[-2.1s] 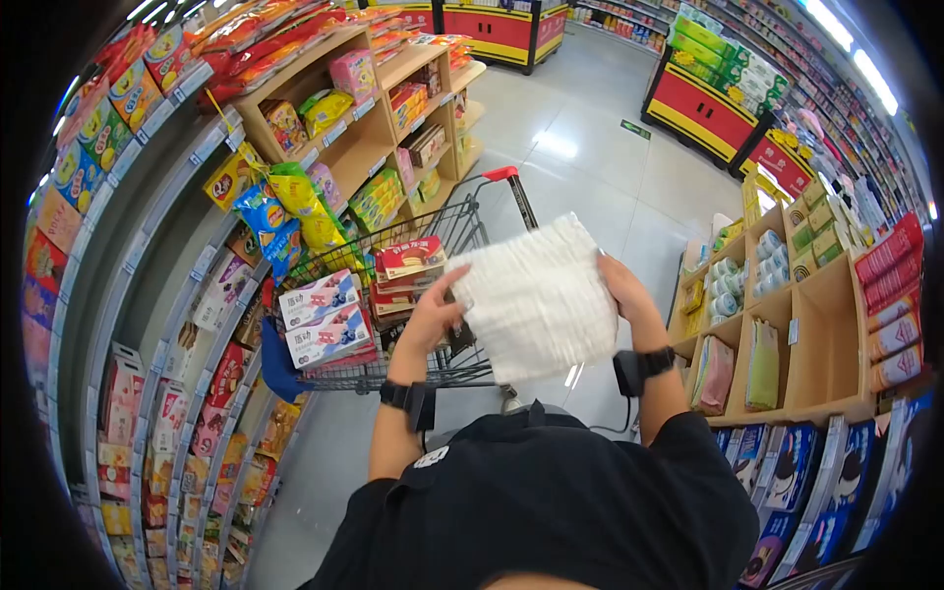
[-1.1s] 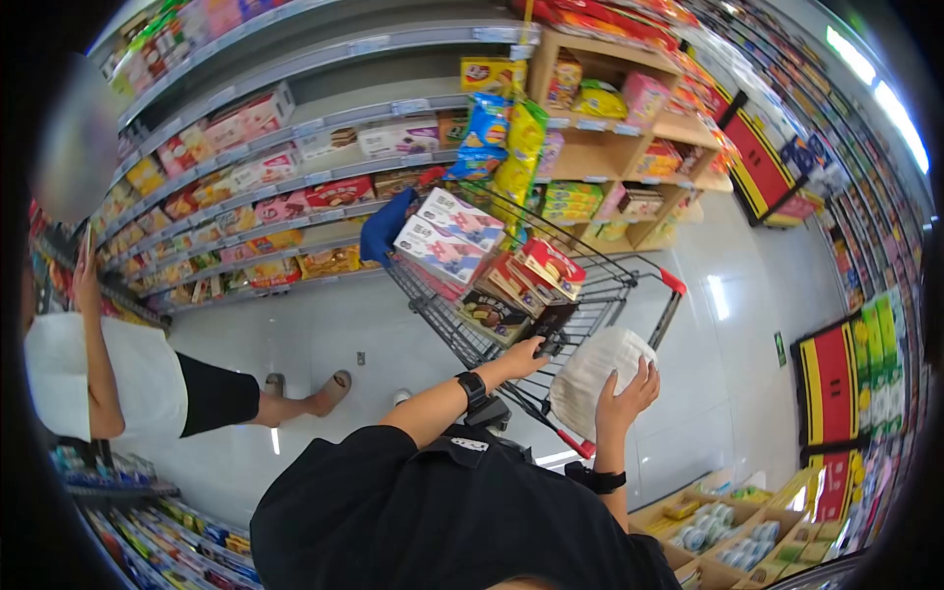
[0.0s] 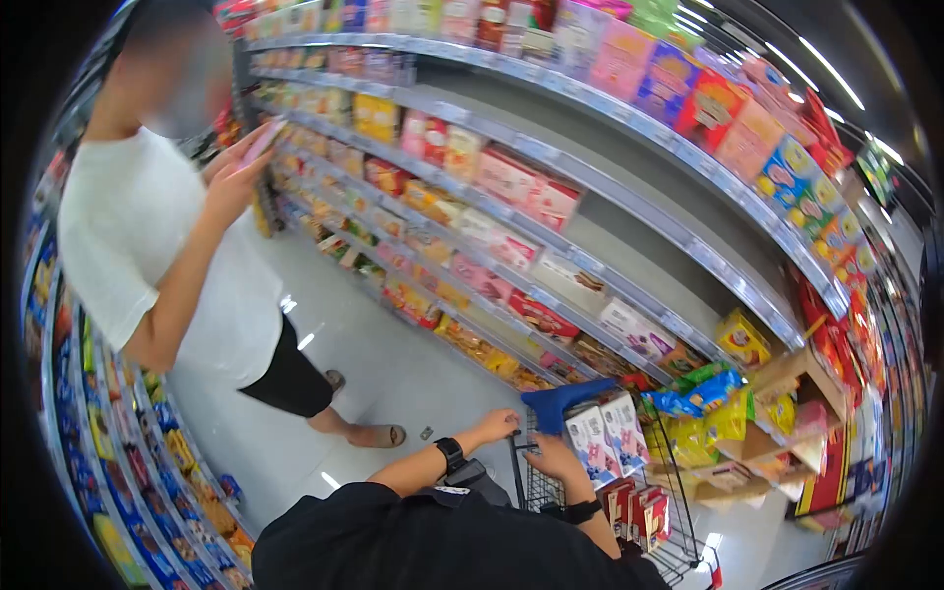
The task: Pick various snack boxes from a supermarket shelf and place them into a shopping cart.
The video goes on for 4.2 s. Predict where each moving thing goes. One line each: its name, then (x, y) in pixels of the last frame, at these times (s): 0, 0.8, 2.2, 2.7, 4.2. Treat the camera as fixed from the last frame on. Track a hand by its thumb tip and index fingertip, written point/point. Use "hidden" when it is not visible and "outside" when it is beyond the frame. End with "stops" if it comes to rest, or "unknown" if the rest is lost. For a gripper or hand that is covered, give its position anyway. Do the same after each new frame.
wire shopping cart: (612, 494) (628, 517) stops
yellow chocolate cake box: (743, 341) (744, 343) (645, 265) (659, 264) (564, 508)
left hand: (517, 424)/(520, 421) (657, 334)/(664, 333) (626, 268)/(622, 233) (639, 273)/(637, 233) (570, 486)/(568, 470)
right hand: (523, 457)/(529, 435) (735, 329)/(750, 311) (677, 264)/(682, 267) (693, 273)/(690, 273) (586, 517)/(580, 513)

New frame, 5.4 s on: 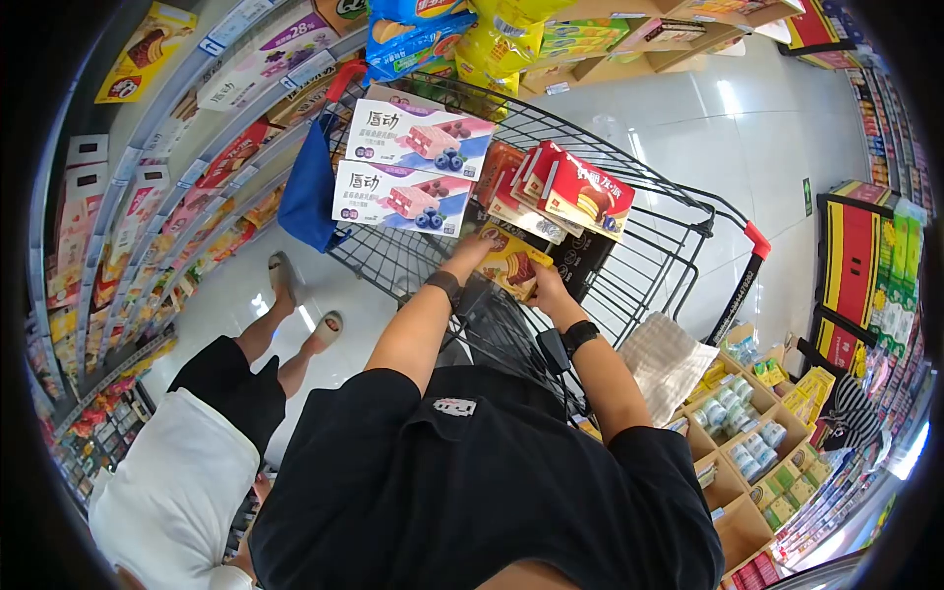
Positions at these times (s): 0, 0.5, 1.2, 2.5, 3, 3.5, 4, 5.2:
yellow chocolate cake box: (510, 263) (510, 247) (487, 229) stops
yellow chocolate cake box: (146, 53) (146, 53) (146, 53) (146, 53) (160, 53) (120, 97) (221, 144) (508, 277)
left hand: (494, 240)/(496, 240) (503, 255)/(497, 247) (378, 281)/(385, 276) (99, 149)/(90, 137) (109, 110)/(101, 94) (88, 201)/(56, 198) (172, 257)/(120, 235) (491, 268)/(494, 268)
right hand: (532, 257)/(524, 258) (523, 261)/(536, 264) (437, 266)/(451, 252) (135, 71)/(153, 20) (145, 56)/(168, 10) (112, 123)/(109, 66) (220, 186)/(209, 122) (544, 293)/(540, 295)

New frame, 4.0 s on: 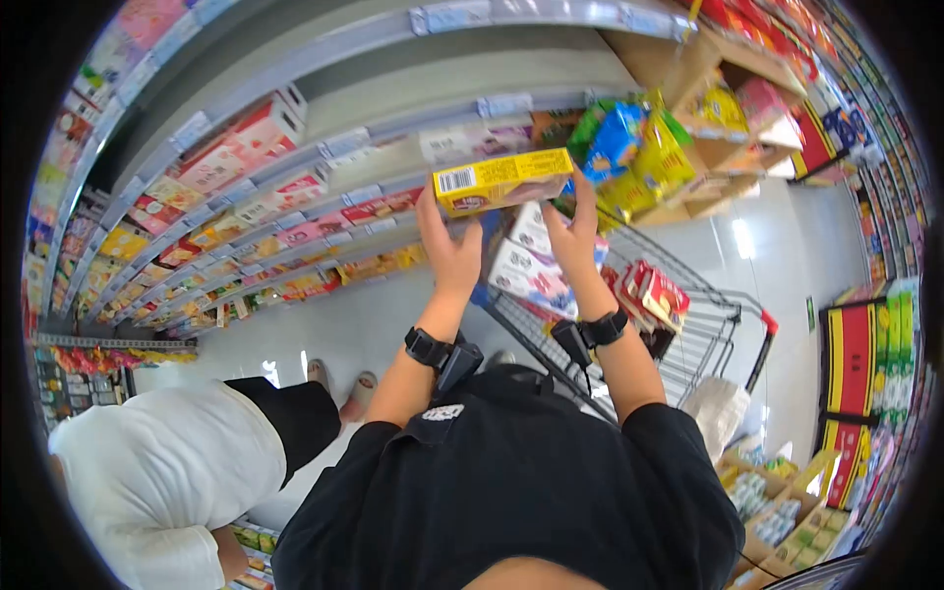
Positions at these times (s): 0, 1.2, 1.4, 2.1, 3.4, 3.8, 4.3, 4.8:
yellow chocolate cake box: (503, 180) (593, 361) (582, 359) (577, 344) (575, 327) stops
left hand: (471, 226)/(436, 180) (594, 345)/(593, 347) (586, 343)/(587, 344) (574, 333)/(572, 332) (578, 366)/(585, 351) (552, 358)/(552, 346) (547, 354)/(541, 342) (545, 353)/(547, 339)
right hand: (550, 203)/(574, 167) (633, 363)/(627, 367) (621, 362)/(616, 366) (610, 345)/(606, 351) (592, 363)/(589, 363) (550, 353)/(546, 352) (552, 351)/(544, 362) (546, 362)/(534, 361)

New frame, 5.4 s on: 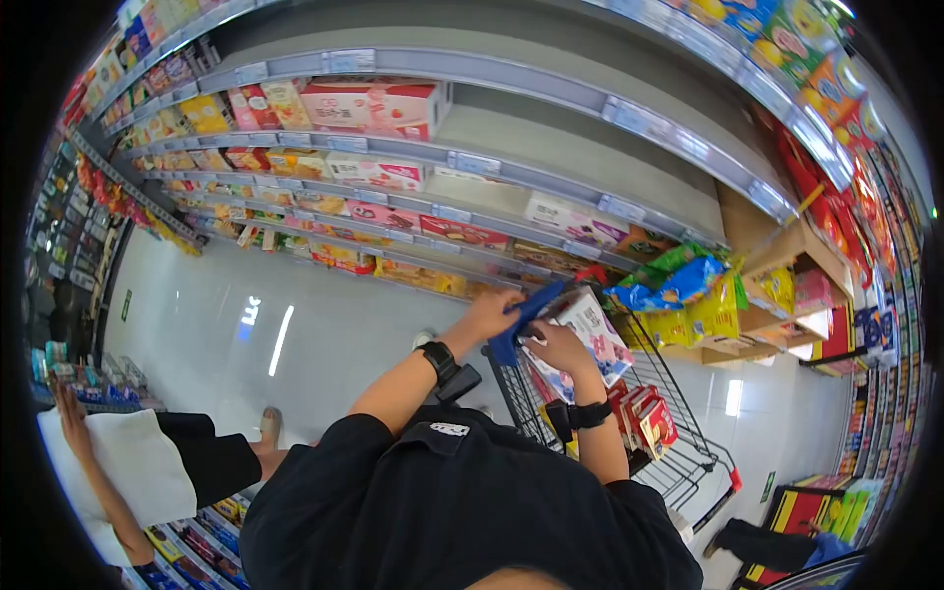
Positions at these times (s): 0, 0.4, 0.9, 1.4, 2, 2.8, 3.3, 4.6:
blue cloth: (522, 320) (502, 334) stops
left hand: (517, 316)/(519, 300) (428, 210)/(415, 174) (387, 176)/(373, 154) (384, 179)/(377, 150) (376, 179)/(377, 151) (388, 184)/(384, 154) (392, 183)/(387, 151) (425, 197)/(428, 182)
right hand: (527, 345)/(535, 329) (447, 215)/(453, 184) (425, 159)/(437, 135) unknown

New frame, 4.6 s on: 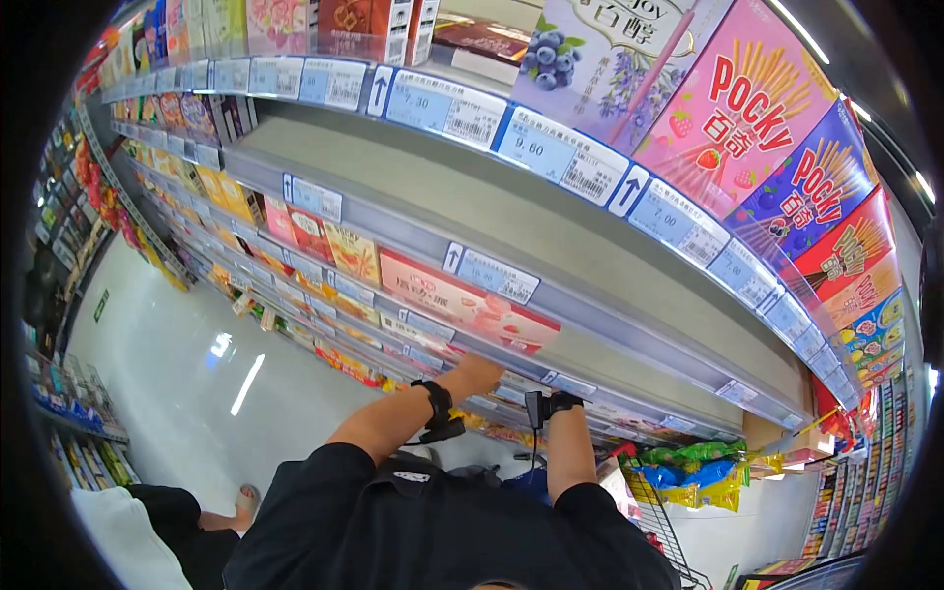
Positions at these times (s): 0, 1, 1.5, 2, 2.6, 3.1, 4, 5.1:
white blueberry cake box: hidden (601, 523) (601, 523) (591, 526) (601, 540) (679, 543) (671, 535) (582, 504)
blue cloth: (527, 482) (527, 482) (553, 491) (534, 485) stops
white and brown cake box: hidden (525, 386) (555, 391) stops
left hand: (495, 385)/(498, 367) (508, 390)/(504, 368) (566, 487)/(581, 472) (583, 519)/(578, 504) (590, 539)/(587, 516) (658, 577)/(699, 561) outside/(637, 529) (580, 525)/(592, 489)
right hand: (546, 350)/(558, 335) (547, 387)/(557, 377) (584, 496)/(602, 480) (601, 544)/(599, 544) (619, 553)/(608, 547) (687, 553)/(673, 537) (632, 539)/(609, 532) (653, 526)/(621, 513)

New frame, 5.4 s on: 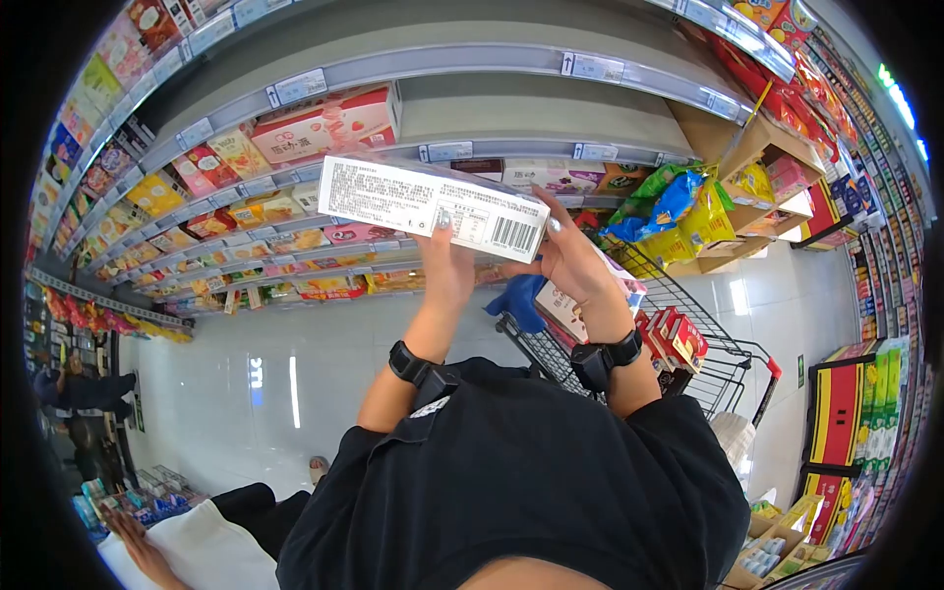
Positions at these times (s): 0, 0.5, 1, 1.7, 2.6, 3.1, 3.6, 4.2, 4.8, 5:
white blueberry cake box: (434, 206) (434, 208) (432, 248) (497, 144) (468, 97) stops
left hand: (438, 221)/(441, 194) (372, 213)/(365, 198) (397, 244)/(358, 199) (432, 177)/(417, 140) (442, 98)/(415, 79) (438, 93)/(409, 80) (461, 150)/(459, 130) (555, 302)/(555, 295) (566, 300)/(551, 287) (576, 309)/(559, 292)
right hand: (546, 221)/(528, 193) (527, 231)/(518, 194) (488, 262)/(461, 270) (555, 175)/(577, 130) (506, 90)/(524, 76) (510, 84)/(521, 74) (520, 152)/(530, 136) (594, 354)/(595, 361) (605, 326)/(601, 323) (604, 330)/(605, 335)

